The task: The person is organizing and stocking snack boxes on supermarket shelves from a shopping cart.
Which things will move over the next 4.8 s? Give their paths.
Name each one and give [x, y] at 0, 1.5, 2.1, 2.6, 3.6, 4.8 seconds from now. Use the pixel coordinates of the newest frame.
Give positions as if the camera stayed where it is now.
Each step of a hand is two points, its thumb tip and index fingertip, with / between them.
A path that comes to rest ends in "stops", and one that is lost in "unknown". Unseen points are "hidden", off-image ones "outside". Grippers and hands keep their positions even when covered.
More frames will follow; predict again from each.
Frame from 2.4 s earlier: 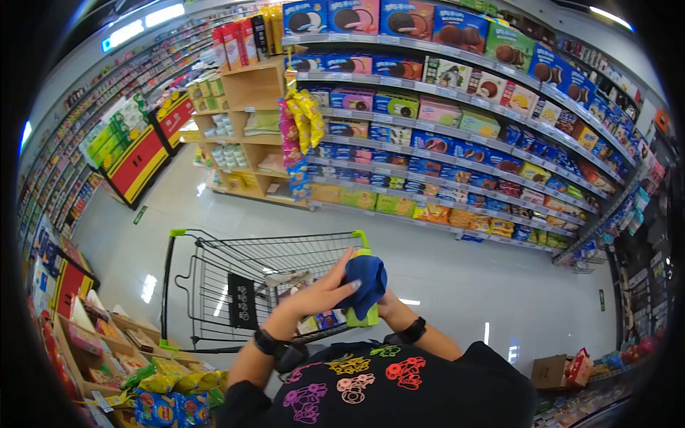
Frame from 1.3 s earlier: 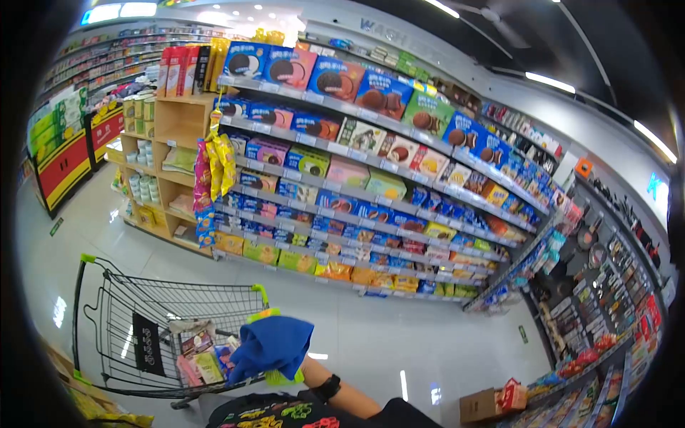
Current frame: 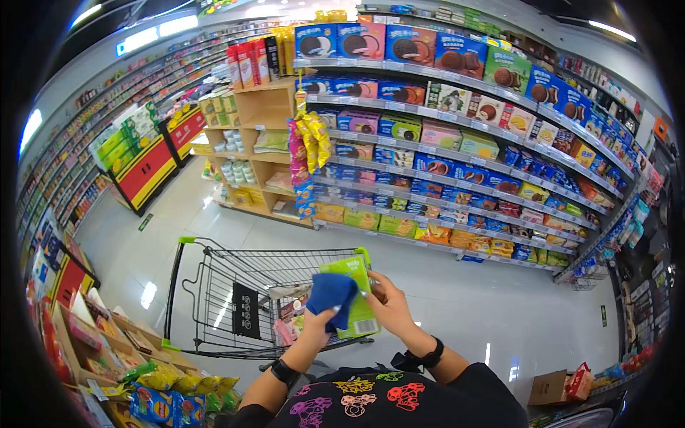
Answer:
blue cloth: [332, 296] [331, 303] [296, 326] [243, 312] [188, 302] [199, 303]
bright green Pocky box: [353, 296] [335, 284] [307, 317] [252, 294] [194, 281] [229, 279]
left hand: [337, 309]/[333, 290] [328, 313]/[332, 307] [286, 319]/[302, 326] [228, 315]/[233, 316] [182, 324]/[186, 324] [150, 268]/[140, 252]
right hand: [363, 298]/[366, 275] [346, 287]/[322, 290] [313, 309]/[296, 313] [251, 285]/[244, 295] [192, 274]/[188, 284] [230, 274]/[223, 278]

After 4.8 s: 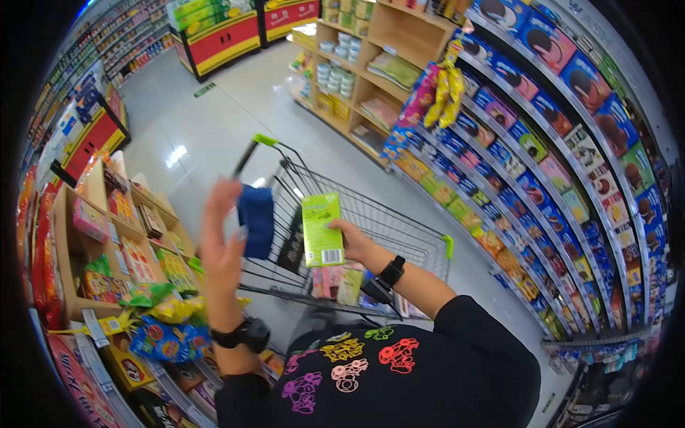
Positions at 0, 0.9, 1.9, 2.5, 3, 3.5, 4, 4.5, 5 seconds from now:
bright green Pocky box: [322, 229] [479, 323] [529, 306] outside outside hidden hidden hidden hidden
left hand: [243, 227]/[221, 182] [551, 394]/[592, 342] [520, 327]/[515, 312] outside outside unknown
right hand: [328, 227]/[313, 224] [485, 317]/[460, 305] [530, 303]/[522, 283] outside outside unknown

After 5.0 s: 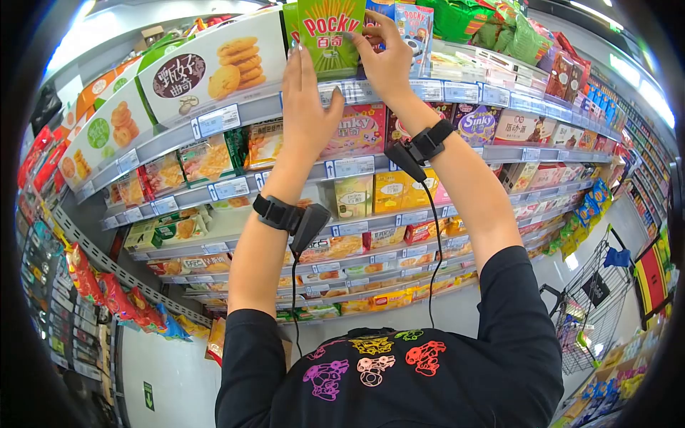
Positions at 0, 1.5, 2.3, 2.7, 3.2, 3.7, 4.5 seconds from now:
bright green Pocky box: [331, 34] [315, 41] [316, 41] [325, 37] [383, 37] hidden hidden
left hand: [335, 88]/[306, 50] [348, 87]/[317, 51] [354, 89]/[320, 49] [357, 82]/[316, 46] [378, 79]/[335, 47] [582, 201]/[576, 181] [570, 294]/[567, 293]
right hand: [352, 36]/[367, 13] [348, 55]/[352, 27] [355, 56]/[360, 38] [356, 81]/[363, 53] [422, 110]/[432, 84] [560, 227]/[562, 222] [583, 301]/[582, 300]

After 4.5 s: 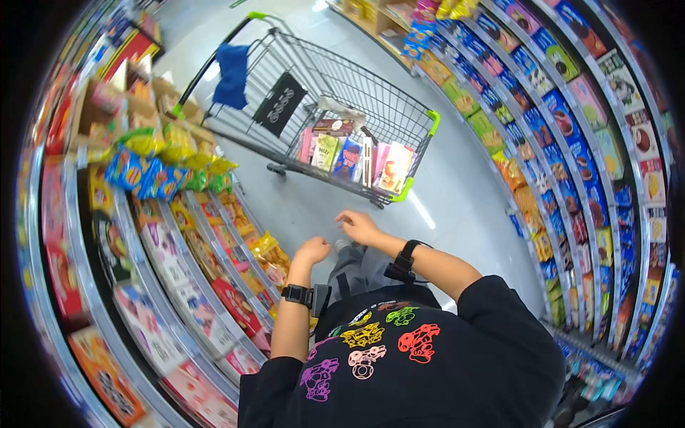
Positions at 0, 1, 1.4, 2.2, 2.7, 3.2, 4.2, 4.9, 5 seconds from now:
off-white cloth: [340, 109] [345, 94] [339, 99] [357, 54] [356, 67] [402, 53] [384, 96] [378, 145] [379, 153]
pale green and cream Pocky box: [324, 152] [324, 152] [327, 149] [330, 82] [341, 97] [374, 106] [368, 113] [350, 103] [349, 105]
left hand: [327, 246]/[323, 246] [333, 145]/[315, 137] [339, 145]/[317, 137] [327, 69]/[334, 66] [322, 61]/[349, 59] [353, 68]/[371, 72] [359, 82]/[378, 89] [347, 92]/[350, 87] [344, 92]/[350, 89]
right hand: [342, 225]/[338, 221] [346, 116]/[350, 118] [349, 122]/[354, 119] [368, 63]/[366, 55] [365, 99]/[353, 72] [396, 86]/[407, 54] [370, 110]/[387, 89] [381, 112]/[377, 107] [379, 116]/[374, 114]

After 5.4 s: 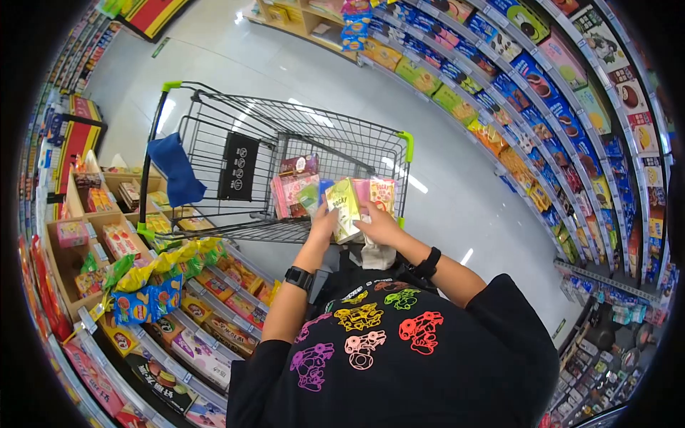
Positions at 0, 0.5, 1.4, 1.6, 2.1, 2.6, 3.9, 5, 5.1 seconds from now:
off-white cloth: [377, 253] [404, 263] [313, 229] [312, 230] [313, 213] [355, 176] [309, 376] [272, 408] [254, 385]
pale green and cream Pocky box: [344, 209] [377, 208] stops
green and white snack box: [308, 198] [308, 198] [307, 191] [309, 190] [281, 175] [326, 190] [241, 334] [256, 331] [269, 324]
left hand: [336, 209]/[338, 200] [369, 221]/[371, 190] [301, 200]/[297, 189] [303, 198]/[302, 193] [273, 176]/[272, 165] [299, 196]/[324, 171] [229, 365]/[235, 322] [265, 371]/[236, 331] [234, 350]/[260, 313]
right hand: [355, 223]/[362, 205] [392, 242]/[394, 214] [304, 198]/[319, 192] [305, 197]/[321, 192] [285, 187]/[290, 168] [341, 171]/[361, 150] [297, 364]/[277, 352] [288, 400]/[262, 420] [276, 383]/[247, 395]

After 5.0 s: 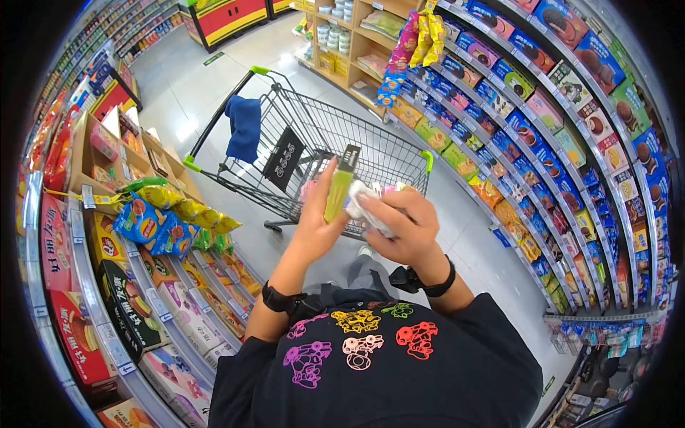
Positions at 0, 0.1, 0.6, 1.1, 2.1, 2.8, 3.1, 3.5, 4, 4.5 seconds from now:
off-white cloth: [366, 208] [346, 195] [340, 243] [347, 211] [415, 252] [384, 223] [339, 217] [335, 207] [338, 215] [393, 143]
green and white snack box: [341, 184] [341, 200] [313, 201] [316, 206] [401, 206] [411, 201] [411, 201] [411, 201] [411, 201] hidden
cream snack box: hidden hidden hidden hidden [338, 198] [338, 198] [337, 195] [335, 202] [331, 195] [353, 155]
left hand: [347, 206]/[335, 166] [313, 195]/[344, 178] [294, 185]/[324, 179] [295, 196]/[320, 181] [401, 200]/[399, 191] [379, 192]/[381, 201] [324, 178]/[324, 177] [334, 196]/[335, 187] [329, 180]/[326, 175] [337, 127]/[352, 133]
right hand: [373, 221]/[363, 199] [357, 215]/[346, 187] [356, 248]/[332, 237] [353, 226]/[338, 209] [412, 216]/[415, 210] [369, 204]/[373, 213] [338, 192]/[345, 191] [337, 190]/[352, 182] [332, 192]/[335, 191] [369, 116]/[361, 110]

